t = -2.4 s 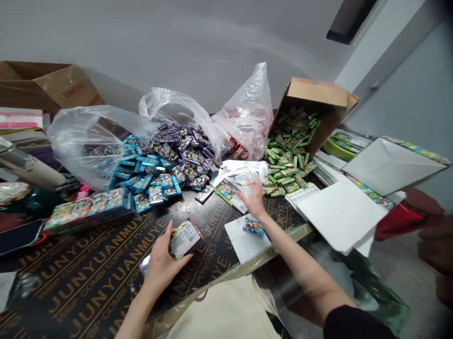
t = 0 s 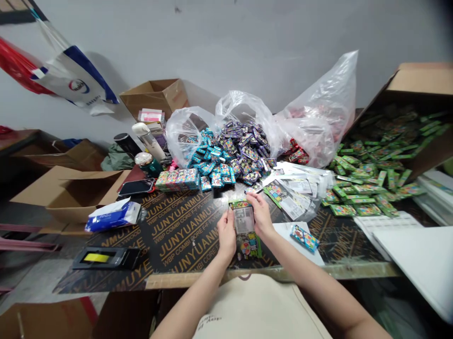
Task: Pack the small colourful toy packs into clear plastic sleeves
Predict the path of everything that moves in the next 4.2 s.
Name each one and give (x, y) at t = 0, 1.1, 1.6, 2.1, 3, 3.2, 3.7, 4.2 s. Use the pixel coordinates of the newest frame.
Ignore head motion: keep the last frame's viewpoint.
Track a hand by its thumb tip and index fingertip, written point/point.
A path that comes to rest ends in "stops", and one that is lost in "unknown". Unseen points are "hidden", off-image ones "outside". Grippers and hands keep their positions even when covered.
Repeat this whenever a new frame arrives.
clear sleeve with green printed card: (245, 231) (253, 238) (258, 237) (256, 236) (254, 238) (254, 238) (253, 238) (226, 232)
left hand: (234, 210)/(239, 207) (246, 211)/(245, 210) (250, 215)/(249, 217) (247, 214)/(254, 215) (246, 216)/(247, 219) (244, 216)/(246, 220) (248, 216)/(249, 213) (234, 256)/(243, 231)
right hand: (248, 197)/(248, 193) (256, 208)/(255, 208) (260, 211)/(257, 212) (287, 219)/(286, 219) (268, 203)/(269, 206) (251, 210)/(255, 211) (253, 206)/(252, 201) (287, 221)/(287, 221)

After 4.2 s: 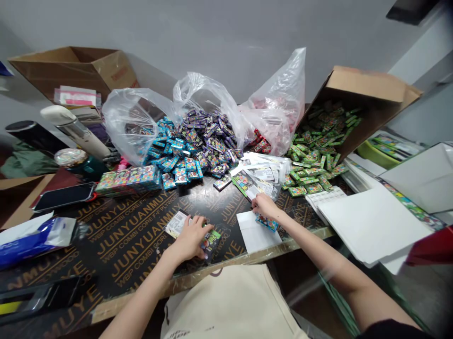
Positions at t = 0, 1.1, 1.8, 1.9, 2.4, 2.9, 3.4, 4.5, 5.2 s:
clear sleeve with green printed card: (193, 234) (209, 243) (207, 245) (206, 245) (173, 202) (118, 176) stops
clear sleeve with green printed card: (248, 187) (248, 187) (248, 187) (248, 187) (246, 185) (248, 188) (199, 207) (195, 237) (200, 216)
left hand: (204, 255)/(212, 227) (209, 218)/(212, 214) (210, 218)/(206, 221) (212, 218)/(205, 221) (176, 210)/(175, 199) (136, 185)/(144, 173) (187, 190)/(212, 189) (198, 216)/(205, 209) (200, 222)/(200, 213)
right hand: (254, 210)/(254, 209) (222, 210)/(220, 205) (207, 216)/(214, 212) (207, 215)/(214, 212) (238, 191)/(244, 176) (250, 185)/(253, 176) (211, 197)/(217, 192) (206, 207)/(208, 191) (209, 232)/(207, 225)

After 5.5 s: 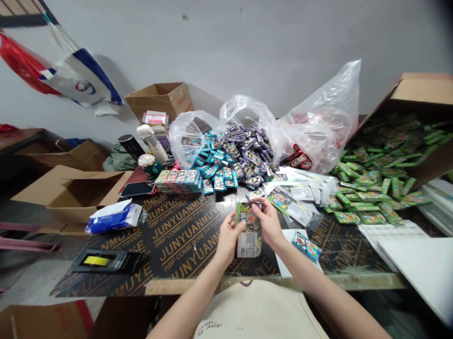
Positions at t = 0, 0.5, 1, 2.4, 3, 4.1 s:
clear sleeve with green printed card: (248, 231) (246, 246) (246, 248) (202, 234) (210, 234) (206, 229)
blue toy pack: (219, 195) (219, 195) (219, 195) (223, 216) (243, 227) hidden
left hand: (245, 221)/(243, 212) (241, 221)/(243, 216) (244, 223)/(243, 222) (226, 220)/(227, 227) (224, 247)/(227, 214) (222, 236)/(215, 206)
right hand: (254, 203)/(253, 201) (255, 217)/(253, 213) (252, 219)/(249, 222) (227, 225)/(225, 200) (244, 243)/(241, 216) (246, 222)/(243, 198)

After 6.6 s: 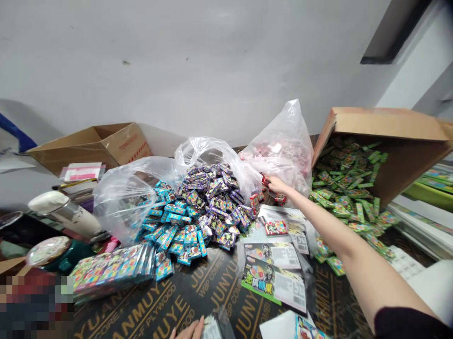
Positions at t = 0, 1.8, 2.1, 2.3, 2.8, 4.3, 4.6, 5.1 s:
red toy pack: hidden hidden hidden hidden hidden outside outside (234, 319)
right hand: (261, 183)/(263, 182) (259, 194)/(258, 188) unknown

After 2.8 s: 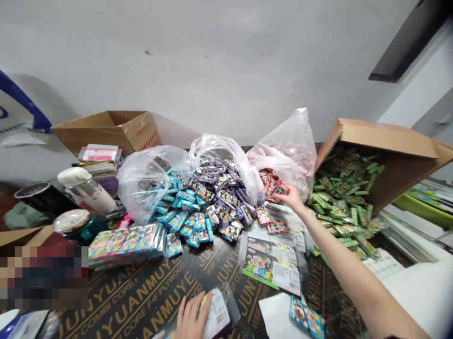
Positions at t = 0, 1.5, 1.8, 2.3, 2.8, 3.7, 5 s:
clear sleeve with green printed card: (200, 321) outside outside outside outside outside outside
red toy pack: hidden (227, 312) (239, 312) (240, 289) stops
green toy pack: hidden hidden hidden hidden (356, 280) outside hidden
left hand: (211, 329)/(212, 296) outside/(231, 311) outside/(220, 302) outside/(210, 317) outside/(206, 302) outside/(215, 315) (238, 333)/(235, 323)
right hand: (273, 195)/(275, 191) outside/(241, 307) outside/(241, 322) outside/(240, 313) (297, 273)/(301, 251) outside/(253, 317) (255, 327)/(250, 317)

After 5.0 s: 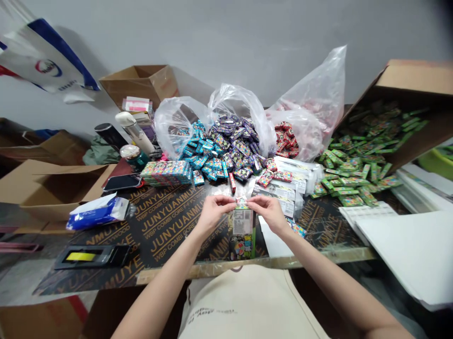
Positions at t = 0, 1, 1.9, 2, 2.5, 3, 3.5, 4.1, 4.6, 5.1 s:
clear sleeve with green printed card: (242, 233) (244, 228) (234, 230) (236, 231) (231, 235) (229, 236) (221, 230) (199, 227) (225, 235) (225, 239)
left hand: (238, 205)/(237, 203) (234, 208)/(242, 205) (224, 208)/(231, 205) (225, 209)/(232, 207) (227, 211)/(231, 212) (229, 215)/(230, 215) (212, 210)/(213, 205) (220, 240)/(226, 226) (219, 212)/(220, 208) (226, 217)/(230, 215)
right hand: (250, 204)/(247, 203) (281, 219)/(279, 221) (273, 211)/(273, 212) (272, 213)/(273, 214) (273, 205)/(276, 206) (228, 208)/(234, 209) (254, 197)/(252, 197) (267, 213)/(266, 215) (255, 199)/(258, 194) (240, 207)/(240, 201)

